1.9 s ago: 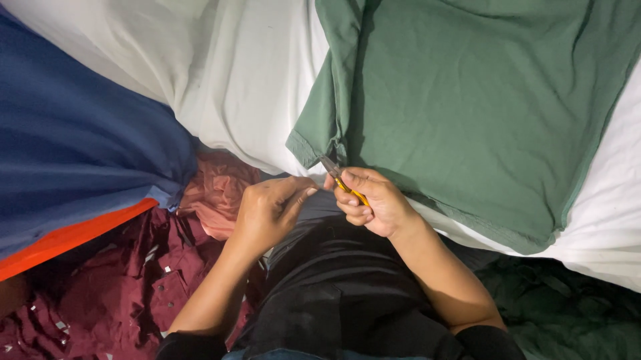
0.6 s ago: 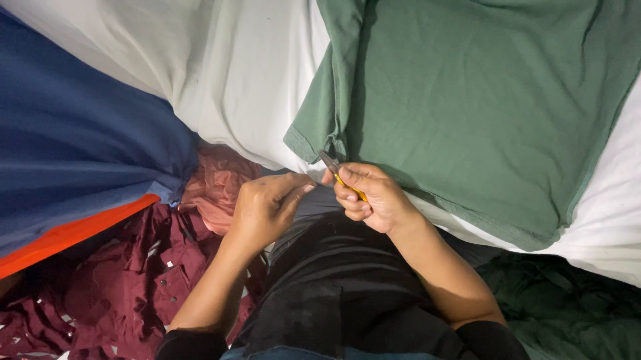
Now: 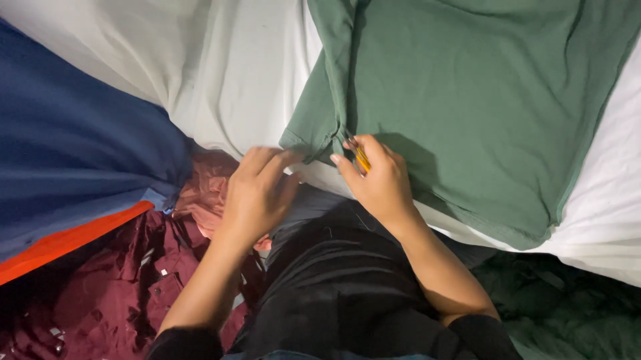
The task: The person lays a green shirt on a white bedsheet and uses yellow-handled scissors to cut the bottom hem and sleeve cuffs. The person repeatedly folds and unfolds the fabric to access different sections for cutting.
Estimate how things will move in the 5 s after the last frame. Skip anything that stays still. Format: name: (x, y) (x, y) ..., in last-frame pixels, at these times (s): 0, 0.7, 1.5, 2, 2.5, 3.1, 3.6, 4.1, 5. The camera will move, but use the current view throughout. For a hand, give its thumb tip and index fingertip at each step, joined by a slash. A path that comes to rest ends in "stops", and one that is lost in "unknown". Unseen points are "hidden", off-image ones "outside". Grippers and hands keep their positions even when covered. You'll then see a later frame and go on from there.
green T-shirt: (471, 85) (464, 88) (482, 78) (484, 76) (475, 83) (477, 74) (474, 75) (477, 71) (475, 78)
yellow-handled scissors: (360, 154) (363, 153) (373, 163) (414, 126) (418, 126) (398, 135) (407, 132) (409, 126) (404, 161)
left hand: (303, 174)/(302, 158) (315, 134)/(317, 127) (349, 139)/(345, 120) (345, 124)/(346, 106) (361, 135)/(368, 104) (363, 118)/(368, 108) (369, 125)/(371, 115) (368, 124)/(372, 115) (370, 127)/(373, 124)
right hand: (335, 158)/(344, 145) (337, 152)/(342, 144) (338, 164)/(356, 144) (397, 127)/(396, 119) (401, 126)/(398, 120) (387, 138)/(392, 118) (381, 119)/(381, 119) (392, 119)/(392, 121) (412, 147)/(384, 140)

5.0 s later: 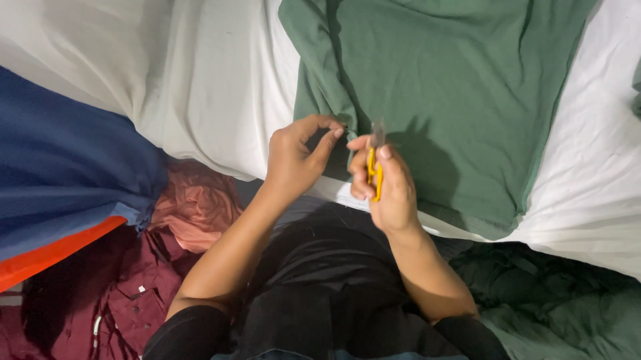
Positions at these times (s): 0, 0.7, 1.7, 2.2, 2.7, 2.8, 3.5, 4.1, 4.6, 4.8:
yellow-handled scissors: (375, 162) (352, 171) (422, 139) (375, 160) (378, 169) (376, 168) (363, 151) (372, 153) stops
left hand: (339, 130)/(342, 128) (337, 131)/(338, 133) (277, 219)/(264, 226) (343, 177)/(344, 137) (314, 136)/(317, 126) (310, 135)/(314, 128) (329, 144)/(336, 145) (327, 144)/(332, 144) (263, 111)/(268, 116) (224, 105)/(233, 101)
right hand: (380, 148)/(354, 143) (358, 156)/(331, 166) (406, 139)/(395, 128) (354, 160)/(361, 148) (361, 164)/(365, 157) (361, 162)/(362, 157) (336, 141)/(340, 136) (336, 187)/(342, 197) (364, 147)/(360, 144) (356, 148)/(353, 146)

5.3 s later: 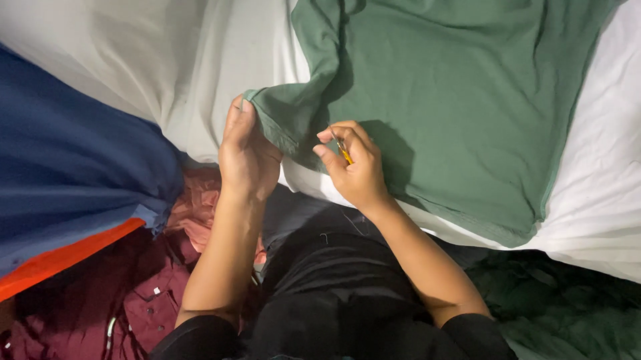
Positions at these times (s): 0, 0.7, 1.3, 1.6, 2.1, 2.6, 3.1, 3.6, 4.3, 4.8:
green T-shirt: (451, 80) (445, 81) (439, 88) (439, 88) (439, 88) (439, 88) (439, 88) (439, 88) (451, 56) (453, 51)
yellow-handled scissors: (344, 151) (343, 180) (354, 159) (347, 169) (316, 182) (312, 184) (305, 178) (334, 186) (521, 181) (542, 207)
left hand: (248, 108)/(260, 97) (252, 112)/(260, 102) (268, 145)/(263, 133) (283, 141)/(280, 141) (277, 146)/(271, 146) (275, 146)/(273, 150) (277, 149)/(275, 152) (285, 174)/(281, 185) (263, 105)/(255, 97) (245, 110)/(235, 111)
right hand: (315, 146)/(324, 139) (325, 168)/(328, 176) (361, 159)/(338, 149) (353, 162)/(331, 153) (321, 167)/(301, 177) (316, 169)/(297, 182) (306, 164)/(291, 177) (337, 167)/(318, 171) (510, 164)/(516, 166) (527, 198)/(542, 205)

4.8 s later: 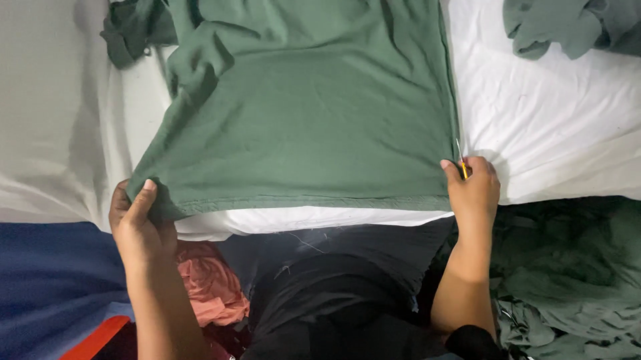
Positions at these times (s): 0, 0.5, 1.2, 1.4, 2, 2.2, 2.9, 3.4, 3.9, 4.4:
green T-shirt: (316, 70) (314, 80) (310, 81) (313, 81) (305, 110) (306, 102) (306, 102) (309, 89) (310, 75) (311, 94)
yellow-handled scissors: (463, 166) (521, 177) (478, 181) (498, 177) (519, 150) (493, 163) (443, 156) (458, 155) (502, 172) (459, 88)
left hand: (152, 185)/(144, 190) (144, 199)/(127, 203) (171, 199)/(165, 195) (158, 194)/(151, 194) (139, 175)/(125, 169) (182, 187)/(187, 183) (248, 180)/(249, 181) (177, 195)/(164, 189) (151, 205)/(146, 187) (188, 99)/(164, 96)
right hand: (447, 164)/(463, 165) (498, 171)/(507, 164) (455, 182)/(464, 183) (470, 175)/(479, 176) (499, 141)/(511, 139) (476, 148)/(481, 151) (430, 145)/(429, 147) (451, 140)/(460, 139) (477, 163)/(483, 162) (435, 91)/(448, 92)

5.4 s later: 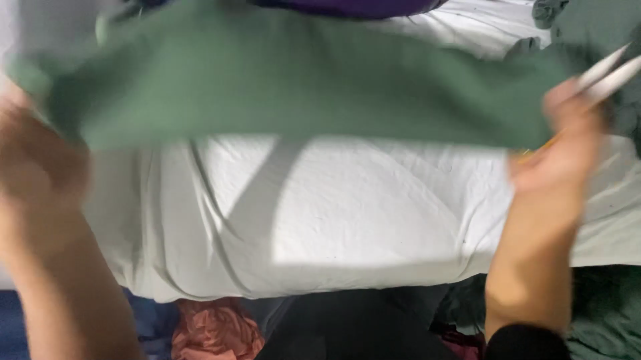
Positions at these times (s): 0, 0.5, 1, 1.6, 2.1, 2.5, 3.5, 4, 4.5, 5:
green T-shirt: (306, 80) (303, 149) (299, 164) (299, 164) (299, 164) (299, 164) (286, 172) (281, 172) (274, 175) (277, 167)
yellow-handled scissors: (583, 97) (494, 221) (442, 185) (385, 114) (436, 241) (455, 271) (452, 223) (440, 192) (439, 251) (427, 214)
left hand: (60, 101)/(75, 92) (146, 223)/(145, 229) (249, 215)/(252, 200) (336, 190)/(334, 186) (316, 207)/(312, 210) (251, 313)/(244, 319) (160, 240)/(162, 233) (352, 256)/(349, 249) (282, 250)/(281, 248) (227, 234)/(222, 233)
right hand: (544, 94)/(553, 93) (477, 217)/(495, 233) (422, 171)/(422, 171) (371, 109)/(370, 112) (414, 240)/(413, 247) (441, 270)/(433, 271) (431, 215)/(437, 211) (425, 190)/(433, 188) (417, 249)/(419, 248) (403, 208)/(412, 188)

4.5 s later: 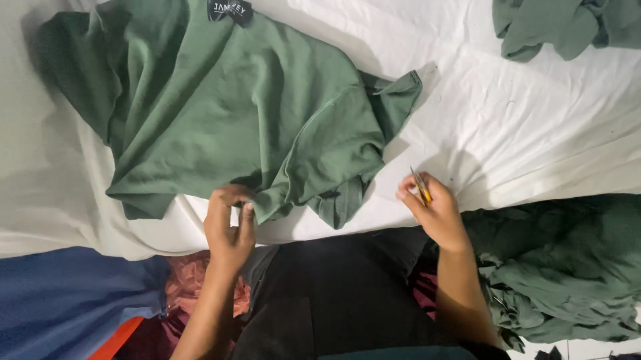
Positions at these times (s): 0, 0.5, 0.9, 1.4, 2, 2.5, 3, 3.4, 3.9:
green T-shirt: (235, 115) (233, 104) (229, 113) (220, 118) (221, 120) (229, 131) (226, 121) stops
yellow-handled scissors: (423, 190) (409, 150) (369, 170) (353, 193) (351, 202) (431, 214) (334, 123) (362, 121) (479, 214)
left hand: (250, 199)/(248, 197) (181, 185)/(175, 184) (191, 185)/(187, 187) (257, 210)/(244, 198) (299, 230)/(295, 227) (329, 247)/(318, 243) (284, 185)/(279, 167) (281, 181)/(280, 167) (293, 164)/(292, 143)
right hand: (400, 190)/(402, 188) (382, 144)/(391, 120) (340, 185)/(355, 154) (342, 191)/(347, 180) (340, 203)/(347, 189) (412, 201)/(418, 207) (318, 123)/(329, 114) (351, 112)/(349, 118) (461, 198)/(469, 195)

